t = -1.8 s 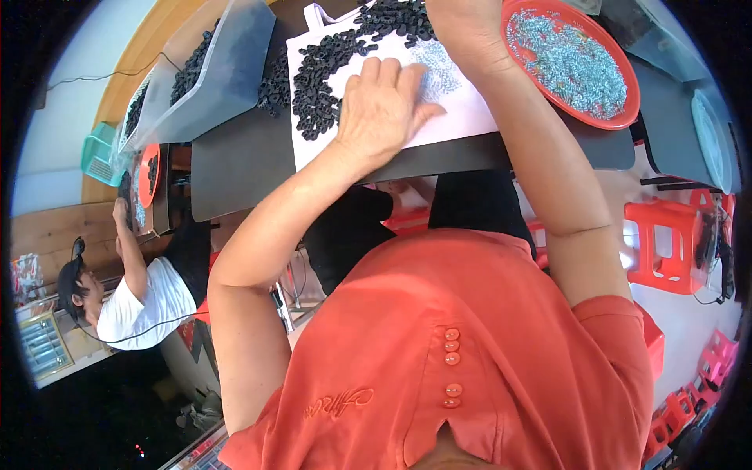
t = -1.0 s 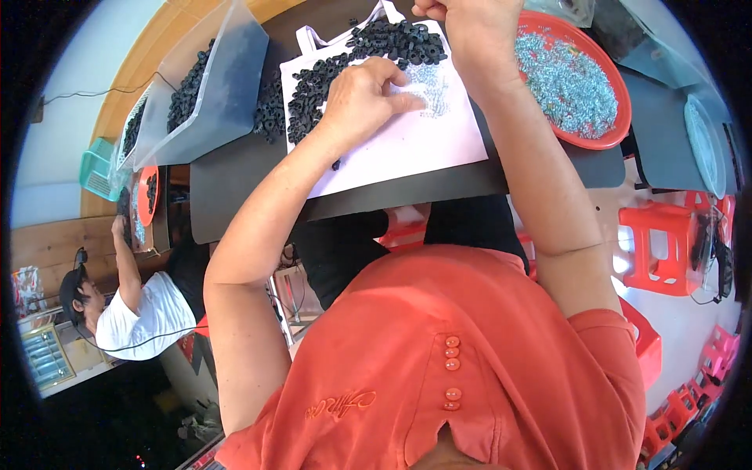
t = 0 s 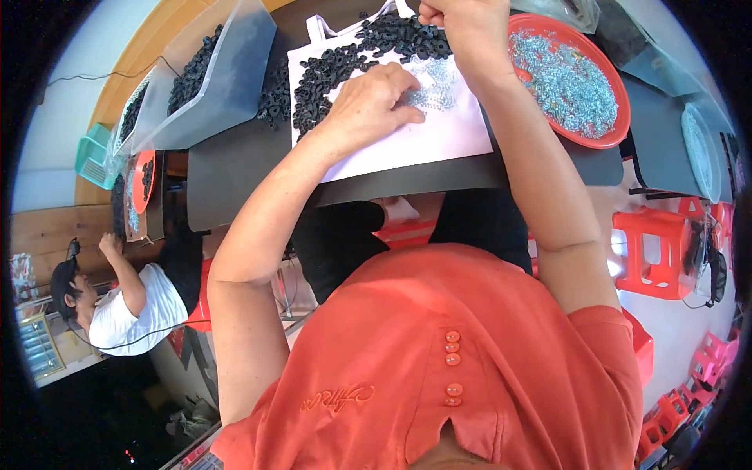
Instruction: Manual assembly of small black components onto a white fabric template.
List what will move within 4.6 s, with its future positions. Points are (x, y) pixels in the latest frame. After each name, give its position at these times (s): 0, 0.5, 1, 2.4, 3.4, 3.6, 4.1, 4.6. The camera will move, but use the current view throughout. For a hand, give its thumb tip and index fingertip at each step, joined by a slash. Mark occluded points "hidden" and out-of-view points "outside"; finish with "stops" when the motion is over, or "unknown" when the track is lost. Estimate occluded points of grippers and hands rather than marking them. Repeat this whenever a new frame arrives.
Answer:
tiny metal spring: hidden hidden (416, 110) (400, 95) (390, 56) (392, 55) (387, 68) hidden
left hand: (416, 110)/(408, 96) (416, 111)/(411, 98) (410, 110)/(404, 100) (398, 91)/(397, 86) (379, 56)/(388, 67) (384, 56)/(390, 69) (385, 61)/(386, 62) (439, 210)/(437, 210)
right hand: outside outside outside (409, 43)/(392, 34) (401, 45)/(380, 39) (411, 44)/(390, 36) (409, 42)/(397, 38) (378, 11)/(379, 13)

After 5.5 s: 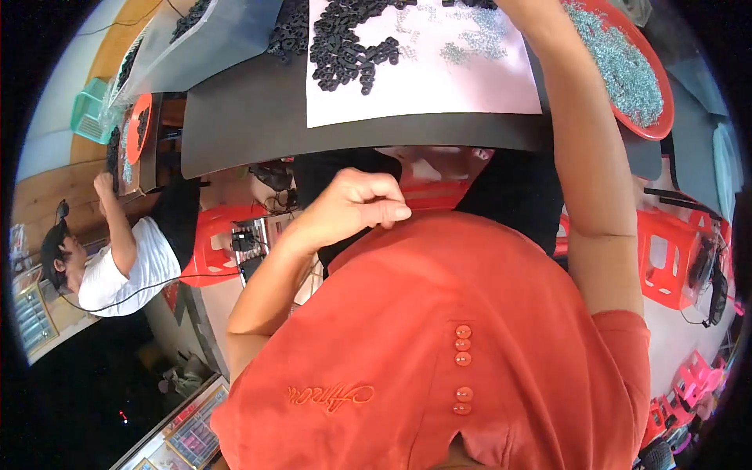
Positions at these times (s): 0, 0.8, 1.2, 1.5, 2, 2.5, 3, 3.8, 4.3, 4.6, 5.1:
small black plastic clip piece: hidden hidden hidden hidden hidden (390, 54) (388, 1) outside outside outside outside
small black plastic clip piece: hidden hidden hidden hidden hidden hidden hidden (371, 4) outside outside outside
tiny metal spring: hidden hidden hidden (407, 1) outside hidden hidden hidden hidden hidden hidden
left hand: (408, 206)/(399, 212) (431, 49)/(431, 40) (426, 46)/(429, 40) (396, 2)/outside outside (314, 55)/(311, 53) (334, 16)/(330, 12) (368, 7)/outside outside outside outside
right hand: outside outside outside outside outside (391, 41)/(392, 38) (400, 0)/outside outside outside outside outside

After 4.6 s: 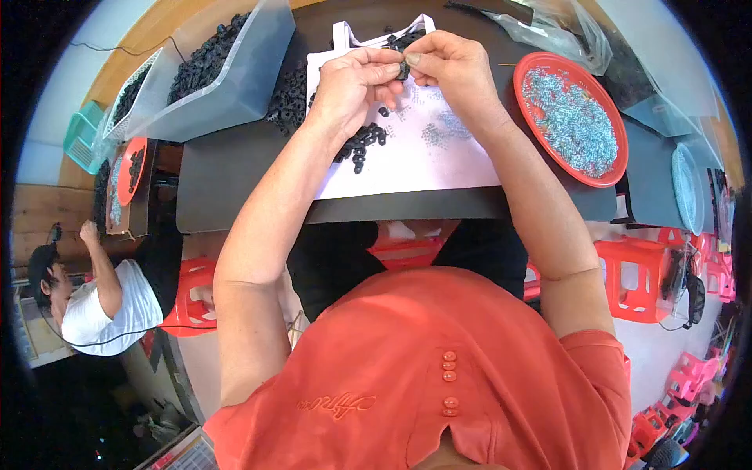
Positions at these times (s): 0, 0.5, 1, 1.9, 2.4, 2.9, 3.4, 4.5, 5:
small black plastic clip piece: (405, 66) (393, 76) (399, 60) (385, 68) (372, 46) (387, 53) (401, 66) stops
small black plastic clip piece: (402, 73) (386, 56) (394, 59) (383, 64) (371, 47) (386, 54) (399, 66) (400, 67) (403, 71)
left hand: (395, 64)/(400, 60) (380, 58)/(393, 49) (383, 59)/(389, 55) (377, 57)/(385, 60) (359, 44)/(362, 51) (378, 53)/(382, 51) (394, 65)/(397, 66) (398, 70)/(399, 71) (400, 75)/(399, 75)
right hand: (410, 59)/(407, 57) (402, 71)/(397, 70) (405, 57)/(401, 56) (391, 70)/(385, 56) (394, 101)/(389, 100) (403, 68)/(402, 62) (409, 53)/(404, 54) (406, 65)/(401, 58) (408, 70)/(411, 65)

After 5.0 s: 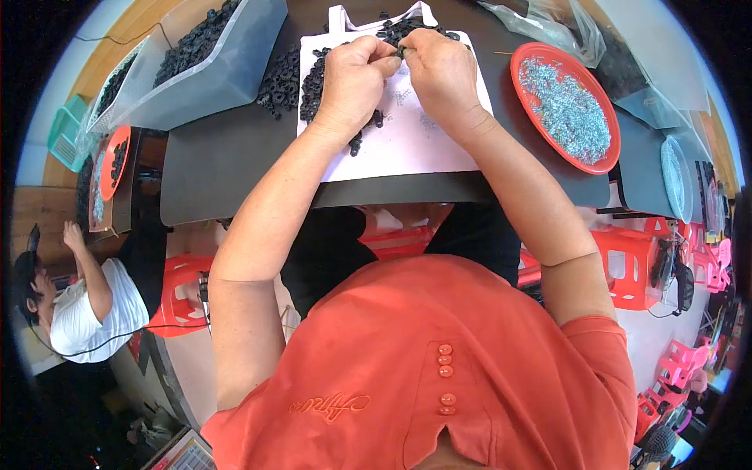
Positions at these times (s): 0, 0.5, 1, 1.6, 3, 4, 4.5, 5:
tiny metal spring: hidden hidden hidden hidden hidden (384, 59) (390, 55) (402, 56)
left hand: (396, 60)/(395, 60) (395, 56)/(395, 57) (390, 46)/(393, 50) outside (383, 86)/(384, 80) (380, 58)/(380, 50) (379, 50)/(384, 45) (396, 57)/(394, 57)
right hand: (405, 54)/(407, 50) (402, 58)/(400, 46) (392, 58)/(404, 48) (399, 34)/(418, 1) (435, 17)/(440, 8) (419, 33)/(417, 30) (399, 53)/(391, 52) (403, 50)/(400, 46)

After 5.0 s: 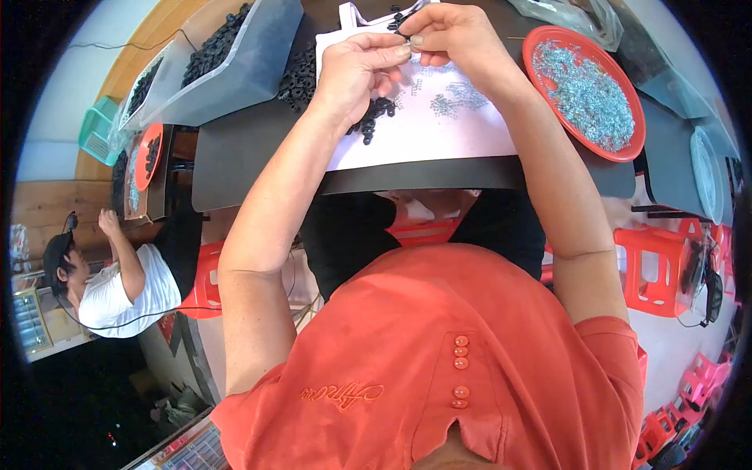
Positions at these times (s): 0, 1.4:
tiny metal spring: (410, 46) (394, 47)
left hand: (404, 48)/(404, 48) (385, 43)/(390, 49)
right hand: (410, 41)/(407, 37) (421, 28)/(410, 20)

